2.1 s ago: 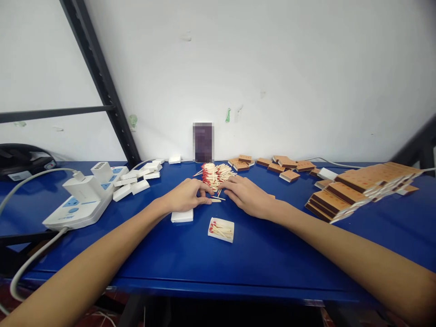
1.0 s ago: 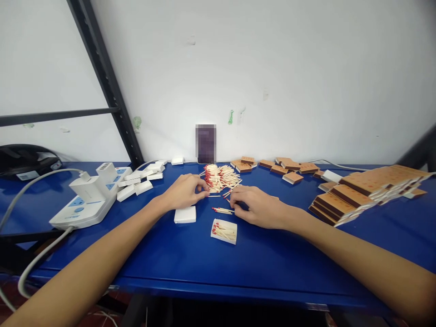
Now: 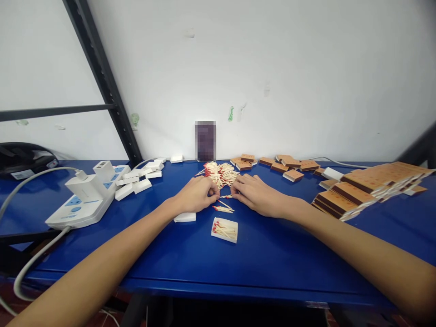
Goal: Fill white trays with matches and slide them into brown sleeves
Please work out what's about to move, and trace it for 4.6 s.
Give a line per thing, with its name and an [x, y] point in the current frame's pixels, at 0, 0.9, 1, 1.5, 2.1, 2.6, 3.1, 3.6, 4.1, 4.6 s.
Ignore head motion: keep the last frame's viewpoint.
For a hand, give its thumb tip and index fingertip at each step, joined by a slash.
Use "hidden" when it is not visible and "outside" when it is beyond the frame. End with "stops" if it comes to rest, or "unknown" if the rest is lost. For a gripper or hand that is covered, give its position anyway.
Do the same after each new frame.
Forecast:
left hand: [218, 196]/[218, 201] [222, 201]/[226, 200] [222, 200]/[226, 200] [218, 194]/[225, 196] [217, 196]/[228, 201] [218, 197]/[227, 203] [214, 194]/[223, 201] [212, 194]/[215, 201] [211, 200]/[220, 206] [212, 201]/[218, 208]
right hand: [233, 193]/[235, 198] [233, 188]/[235, 194] [236, 185]/[237, 191] [231, 189]/[226, 188] [238, 193]/[239, 196] [236, 190]/[236, 193] [227, 188]/[229, 191] [227, 196]/[223, 199] [232, 197]/[228, 203] [236, 188]/[236, 190]

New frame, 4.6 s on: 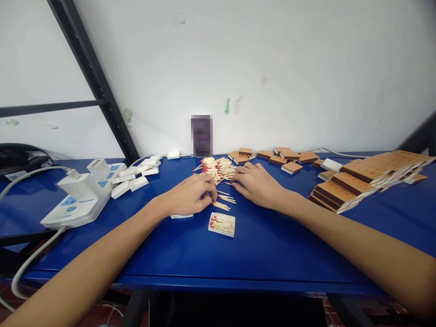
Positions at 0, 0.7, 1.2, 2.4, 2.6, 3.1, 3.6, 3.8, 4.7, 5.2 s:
small bunch of red-tipped matches: [223, 203] [221, 201] [221, 199] [221, 196] [225, 198] [223, 219] [222, 222] [222, 222] [220, 217] [221, 217]
left hand: [209, 196]/[215, 203] [221, 205]/[220, 198] [221, 202]/[216, 202] [218, 200]/[216, 203] [222, 204]/[218, 208] [222, 222]/[221, 220] [219, 220]/[222, 222] [220, 220]/[221, 222] [225, 231]/[220, 219] [227, 228]/[225, 218]
right hand: [233, 183]/[234, 184] [222, 197]/[223, 201] [219, 201]/[221, 203] [226, 201]/[228, 203] [228, 205]/[234, 208] [230, 220]/[233, 224] [234, 222]/[232, 227] [233, 223]/[231, 226] [227, 222]/[228, 223] [230, 217]/[229, 219]

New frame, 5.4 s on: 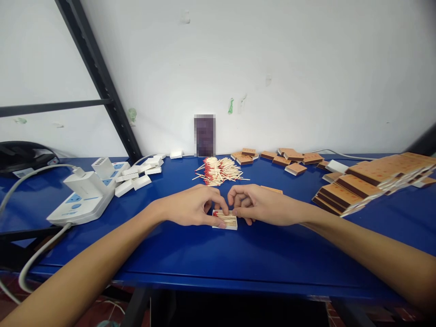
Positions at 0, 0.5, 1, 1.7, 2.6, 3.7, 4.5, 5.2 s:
second bunch of red-tipped matches: hidden hidden hidden hidden [211, 179] [224, 198] stops
left hand: [228, 228]/[229, 219] [225, 234]/[220, 224] [212, 188]/[216, 191] [202, 199]/[197, 195] [208, 183]/[210, 182] [222, 200]/[221, 200] [231, 201]/[221, 198] [221, 190]/[217, 191]
right hand: [232, 214]/[231, 210] [236, 203]/[231, 209] [247, 182]/[243, 182] [222, 186]/[216, 184] [215, 183]/[213, 183] [235, 198]/[227, 197] [243, 197]/[227, 197] [241, 191]/[237, 194]

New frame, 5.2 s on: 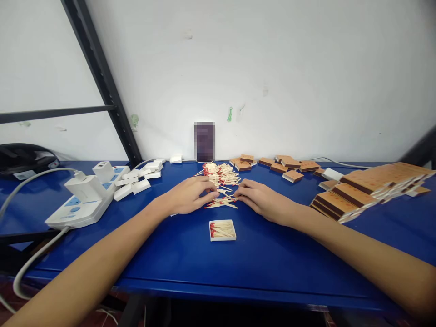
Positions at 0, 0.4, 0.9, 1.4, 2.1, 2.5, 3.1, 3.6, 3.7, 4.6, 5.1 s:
second bunch of red-tipped matches: [222, 202] [222, 202] [220, 204] [231, 204] [223, 204] [223, 204] [223, 204] [226, 209] [226, 209] [225, 211] [224, 215]
left hand: [219, 196]/[216, 197] [210, 208]/[205, 204] [213, 212]/[212, 214] [229, 214]/[232, 213] [218, 200]/[217, 202] [209, 209]/[212, 210] [217, 207]/[212, 208] [219, 211]/[217, 216] [218, 211]/[217, 215] [215, 211]/[215, 214] [220, 209]/[218, 215]
right hand: [239, 197]/[235, 200] [240, 196]/[241, 200] [230, 209]/[232, 214] [239, 200]/[240, 205] [230, 216]/[224, 218] [232, 217]/[237, 220] [230, 215]/[232, 219] [239, 209]/[236, 210] [238, 208]/[237, 211] [232, 207]/[236, 211] [236, 202]/[231, 203]

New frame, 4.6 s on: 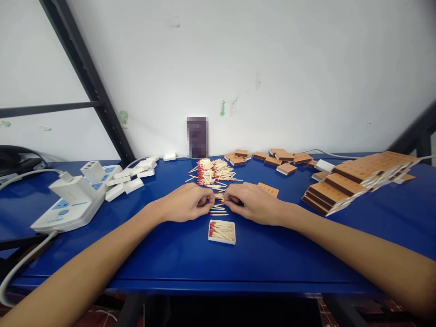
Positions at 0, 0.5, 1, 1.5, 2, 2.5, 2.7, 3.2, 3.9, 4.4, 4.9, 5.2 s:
left hand: [210, 207]/[209, 211] [214, 205]/[212, 211] [208, 201]/[218, 204] [208, 204]/[217, 206] [211, 207]/[217, 209] [205, 195]/[208, 197] [205, 199]/[205, 199] [203, 198]/[201, 199] [203, 195]/[200, 199] [215, 205]/[215, 207] [217, 211]/[213, 210] [217, 210]/[211, 211]
right hand: [226, 203]/[231, 207] [231, 198]/[226, 199] [228, 196]/[227, 200] [229, 197]/[225, 200] [229, 199]/[230, 202] [222, 201]/[222, 206] [225, 196]/[221, 198] [224, 202]/[225, 206] [228, 205]/[225, 208] [226, 210]/[226, 208] [225, 209]/[226, 211] [222, 211]/[224, 211]

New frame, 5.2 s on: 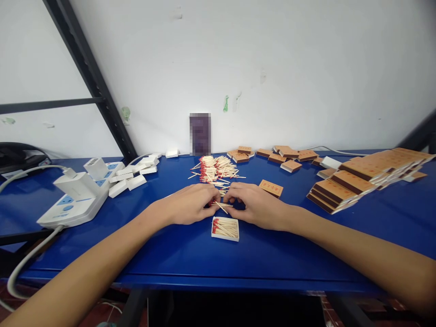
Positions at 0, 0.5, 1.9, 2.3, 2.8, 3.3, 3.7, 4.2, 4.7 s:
white tray with matches: [225, 229] [225, 229] [225, 229] [229, 237] [229, 239] [230, 239] [232, 235] stops
second bunch of red-tipped matches: [221, 205] [223, 205] [228, 230] [229, 233] [230, 235] [231, 237] [232, 234] stops
left hand: [220, 207]/[214, 208] [222, 207]/[215, 209] [221, 231]/[219, 234] [223, 237]/[227, 238] [227, 257]/[217, 228] [229, 255]/[210, 225] [234, 249]/[219, 224] [236, 249]/[215, 227] [237, 250]/[219, 226]
right hand: [225, 207]/[227, 208] [225, 207]/[230, 208] [227, 212]/[222, 221] [228, 223]/[225, 227] [232, 225]/[229, 226] [231, 233]/[231, 230] [236, 225]/[238, 228] [235, 225]/[228, 224] [232, 225]/[229, 232]

